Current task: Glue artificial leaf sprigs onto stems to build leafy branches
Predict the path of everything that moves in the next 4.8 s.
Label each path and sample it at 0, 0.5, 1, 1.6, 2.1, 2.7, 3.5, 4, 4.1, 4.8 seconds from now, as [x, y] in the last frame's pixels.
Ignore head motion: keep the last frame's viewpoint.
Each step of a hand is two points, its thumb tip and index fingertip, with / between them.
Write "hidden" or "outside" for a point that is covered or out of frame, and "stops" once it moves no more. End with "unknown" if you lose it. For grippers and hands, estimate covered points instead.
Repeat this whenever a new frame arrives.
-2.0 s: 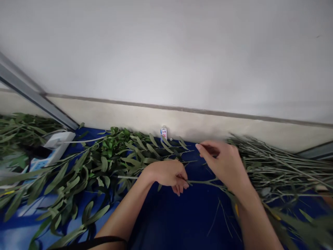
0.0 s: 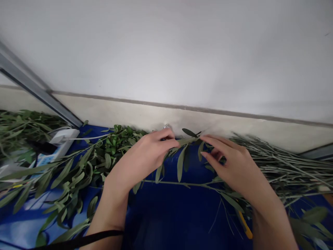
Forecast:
artificial olive leaf sprig: [171, 147] [173, 147] [179, 120] [178, 126] [188, 134] [275, 122] [273, 132] stops
small glue bottle: [167, 126] [167, 126] [167, 126] [167, 126] [167, 126] [167, 126] [168, 131] [187, 132] [188, 131] [191, 133]
left hand: [170, 145]/[182, 150] [170, 134]/[181, 130] [165, 119]/[164, 117] [171, 127]/[167, 128] [174, 137]/[173, 133] [163, 160]/[173, 160] [170, 134]/[167, 131] [182, 138]/[185, 131] [183, 138]/[186, 131] [183, 139]/[188, 132]
right hand: [206, 152]/[198, 138] [201, 151]/[198, 152] [204, 150]/[204, 155] [221, 141]/[218, 139] [229, 139]/[225, 137] [226, 136]/[230, 134] [215, 135]/[215, 136] [225, 134]/[221, 136] [225, 134]/[223, 135] [217, 137]/[217, 142]

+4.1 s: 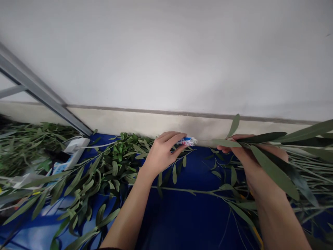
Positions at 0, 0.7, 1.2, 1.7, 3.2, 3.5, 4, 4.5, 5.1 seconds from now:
long branching stem with leaves: [211, 192] [211, 192] [211, 192] [211, 192] [211, 192] [211, 192] [212, 193] [216, 186] [217, 188]
artificial olive leaf sprig: [277, 142] [271, 143] [279, 143] [298, 142] [289, 142] [286, 141] [289, 153] [285, 211] [279, 216]
small glue bottle: [187, 141] [190, 142] [184, 140] [173, 138] stops
left hand: [186, 145]/[189, 138] [186, 145]/[191, 138] [183, 144]/[185, 136] [175, 140]/[174, 139] [172, 141]/[171, 141] [172, 136]/[169, 133] [181, 197]/[185, 193] [185, 188]/[189, 191] [186, 185]/[190, 186]
right hand: [228, 141]/[226, 141] [220, 144]/[220, 149] [229, 141]/[231, 141] [265, 132]/[267, 133] [258, 132]/[263, 134] [257, 133]/[261, 134] [241, 152]/[242, 150] [226, 195]/[226, 194] [227, 199]/[226, 199]

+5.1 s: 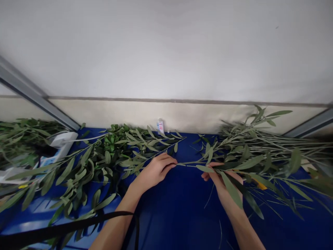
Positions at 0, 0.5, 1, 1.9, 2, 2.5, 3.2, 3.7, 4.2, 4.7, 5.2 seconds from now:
long branching stem with leaves: [201, 162] [200, 161] [201, 161] [201, 161] [201, 161] [201, 163] [200, 167] [195, 172] stops
artificial olive leaf sprig: [245, 172] [240, 172] [239, 171] [237, 170] [236, 170] [240, 177] [240, 187] [223, 193] [219, 196] stops
artificial olive leaf sprig: [149, 158] [149, 158] [149, 158] [149, 158] [149, 158] [149, 158] [149, 158] [146, 163] [147, 159] [159, 144] [158, 139]
left hand: [175, 164]/[179, 165] [175, 165]/[179, 165] [175, 164]/[179, 164] [177, 164]/[181, 165] [177, 165]/[180, 165] [177, 166]/[181, 167] [176, 170]/[179, 172] [170, 175]/[174, 175] [175, 172]/[177, 172] [170, 165]/[173, 166] [170, 165]/[172, 164]
right hand: [208, 167]/[208, 168] [206, 166]/[205, 166] [207, 167]/[205, 168] [201, 164]/[200, 167] [200, 165]/[199, 169] [202, 172]/[201, 169] [210, 178]/[202, 188] [177, 148]/[170, 149] [177, 140]/[176, 143] [189, 127]/[187, 129] [189, 123]/[186, 125]

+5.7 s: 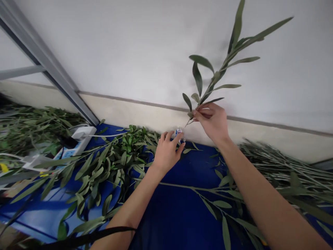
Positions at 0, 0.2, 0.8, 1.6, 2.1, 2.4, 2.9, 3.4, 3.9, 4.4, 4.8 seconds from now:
artificial olive leaf sprig: [221, 72] [206, 76] [200, 79] [216, 78] [203, 82] [200, 84] [219, 74] [239, 73] [224, 86] [226, 86] [256, 95]
left hand: [183, 144]/[184, 134] [184, 142]/[185, 133] [185, 142]/[183, 132] [183, 140]/[183, 136] [185, 141]/[184, 135] [185, 141]/[184, 134] [185, 142]/[183, 136] [177, 140]/[177, 139] [175, 143]/[176, 141] [176, 143]/[177, 142] [191, 167]/[190, 170]
right hand: [192, 112]/[197, 112] [186, 113]/[189, 116] [184, 114]/[186, 117] [188, 113]/[189, 118] [184, 116]/[186, 118] [183, 117]/[185, 119] [189, 111]/[191, 114] [198, 104]/[203, 107] [189, 117]/[190, 121] [190, 114]/[191, 119] [220, 113]/[226, 117]

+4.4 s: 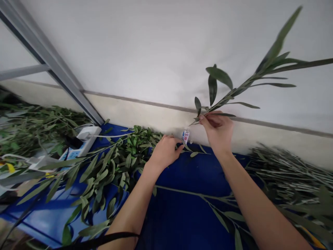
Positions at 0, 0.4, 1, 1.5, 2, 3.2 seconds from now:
long branching stem with leaves: [216, 198] [216, 198] [244, 202] [236, 180] [237, 177] [239, 177]
artificial olive leaf sprig: [239, 229] [239, 229] outside [282, 227] [284, 228] [288, 231]
artificial olive leaf sprig: [245, 85] [292, 95] outside outside outside outside
left hand: [183, 146]/[184, 144] [200, 173]/[199, 176] [234, 204]/[232, 201] [231, 184]/[227, 187] [237, 186]/[227, 183] [238, 187]/[230, 184]
right hand: [200, 116]/[201, 121] [238, 116]/[244, 120] outside outside outside outside

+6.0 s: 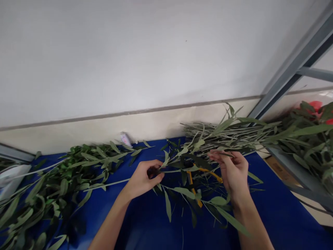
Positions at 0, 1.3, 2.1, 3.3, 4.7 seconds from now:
long branching stem with leaves: [173, 162] [171, 162] [172, 162] [176, 166] [160, 180]
artificial olive leaf sprig: [200, 201] [199, 201] [200, 203] [198, 203] [174, 199]
artificial olive leaf sprig: [265, 140] [256, 142] [250, 138] [227, 150] hidden
left hand: [165, 174]/[163, 174] [164, 173]/[163, 174] [164, 174]/[163, 175] [166, 174]/[165, 176] [56, 173]/[65, 184]
right hand: [218, 152]/[219, 155] [210, 152]/[211, 155] [205, 154]/[205, 157] [215, 161]/[220, 173] [138, 157]/[137, 159]

